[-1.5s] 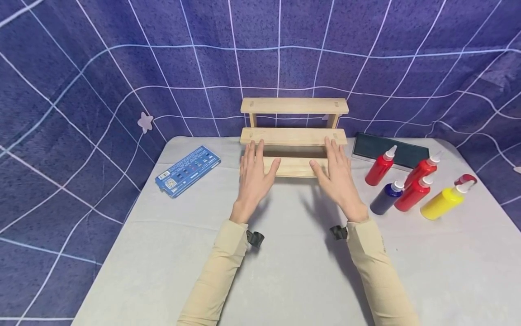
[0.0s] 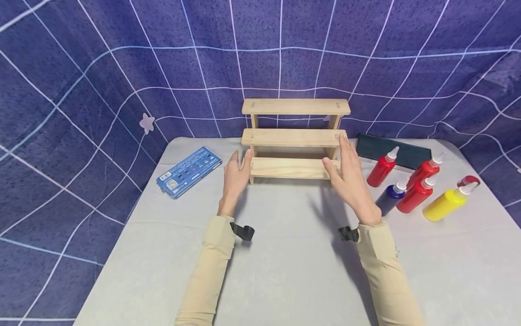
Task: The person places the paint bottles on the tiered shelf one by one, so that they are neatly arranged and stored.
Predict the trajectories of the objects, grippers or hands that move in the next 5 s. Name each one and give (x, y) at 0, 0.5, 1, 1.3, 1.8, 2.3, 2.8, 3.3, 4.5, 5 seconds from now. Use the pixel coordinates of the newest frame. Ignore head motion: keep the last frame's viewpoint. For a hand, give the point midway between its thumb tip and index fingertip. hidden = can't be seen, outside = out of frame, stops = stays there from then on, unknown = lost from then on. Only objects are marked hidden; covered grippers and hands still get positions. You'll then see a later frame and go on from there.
yellow paint bottle: (445, 205) (445, 205) (445, 205) (445, 205) (445, 205) (445, 205) (445, 205) (445, 205) (454, 202) (474, 192)
left hand: (238, 149) (237, 153) (239, 161) (242, 164) stops
right hand: (327, 147) (335, 143) (344, 140) (354, 138) (381, 134) (437, 133) (481, 147) (472, 166) (437, 197) (453, 185)

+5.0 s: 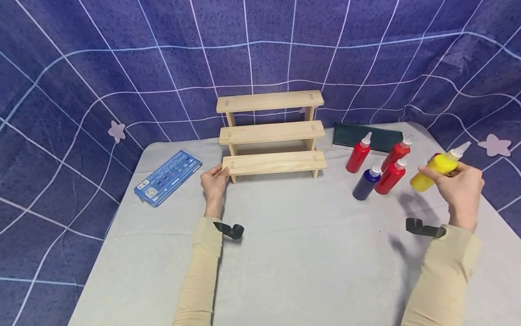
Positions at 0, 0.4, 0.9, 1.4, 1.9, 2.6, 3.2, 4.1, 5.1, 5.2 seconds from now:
yellow paint bottle: (435, 171) (439, 157) (430, 134) (388, 127) (351, 128) (316, 118) (306, 116) stops
right hand: (421, 166) (426, 153) (416, 129) (375, 125) (339, 125) (304, 116) (296, 114) (303, 106) (376, 105) (389, 108)

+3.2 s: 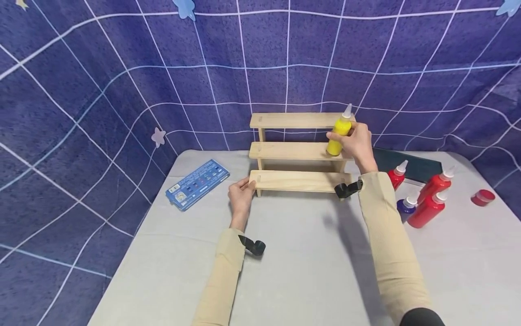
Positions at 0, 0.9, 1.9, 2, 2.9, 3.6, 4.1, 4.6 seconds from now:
orange-red paint bottle: (436, 187) (436, 187) (436, 187) (436, 187) (436, 187) (436, 187) (442, 180) (450, 176)
right hand: (328, 133) (336, 125) (416, 131) (431, 135) (460, 158) (436, 172) (426, 183) (436, 177)

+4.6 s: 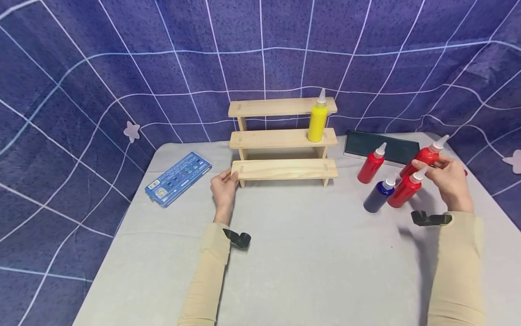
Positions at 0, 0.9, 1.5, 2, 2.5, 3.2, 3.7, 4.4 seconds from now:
orange-red paint bottle: (421, 161) (434, 133) (381, 143) (330, 150) (298, 136) (282, 127) stops
right hand: (412, 160) (423, 130) (371, 138) (322, 145) (287, 132) (271, 124) (273, 120) (327, 108)

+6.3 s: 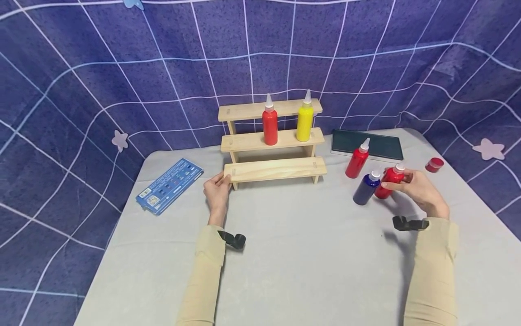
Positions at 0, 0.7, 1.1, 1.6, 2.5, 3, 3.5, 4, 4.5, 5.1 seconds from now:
red paint bottle: (390, 182) (400, 165) (402, 148) (367, 144) (311, 153) (306, 155) stops
right hand: (380, 181) (390, 163) (394, 144) (355, 138) (304, 149) (298, 153) (297, 151) (320, 137) (366, 140) (363, 174)

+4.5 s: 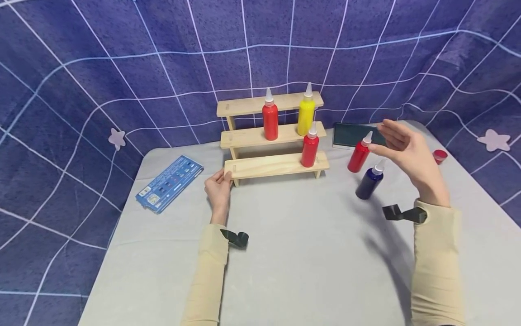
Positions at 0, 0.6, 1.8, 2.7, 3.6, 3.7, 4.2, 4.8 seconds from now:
dark blue paint bottle: (370, 182) (369, 182) (344, 170) (292, 159) (283, 156) stops
right hand: (369, 135) (366, 170) (336, 167) (285, 157) (275, 153) (275, 152) (279, 145) (311, 123)

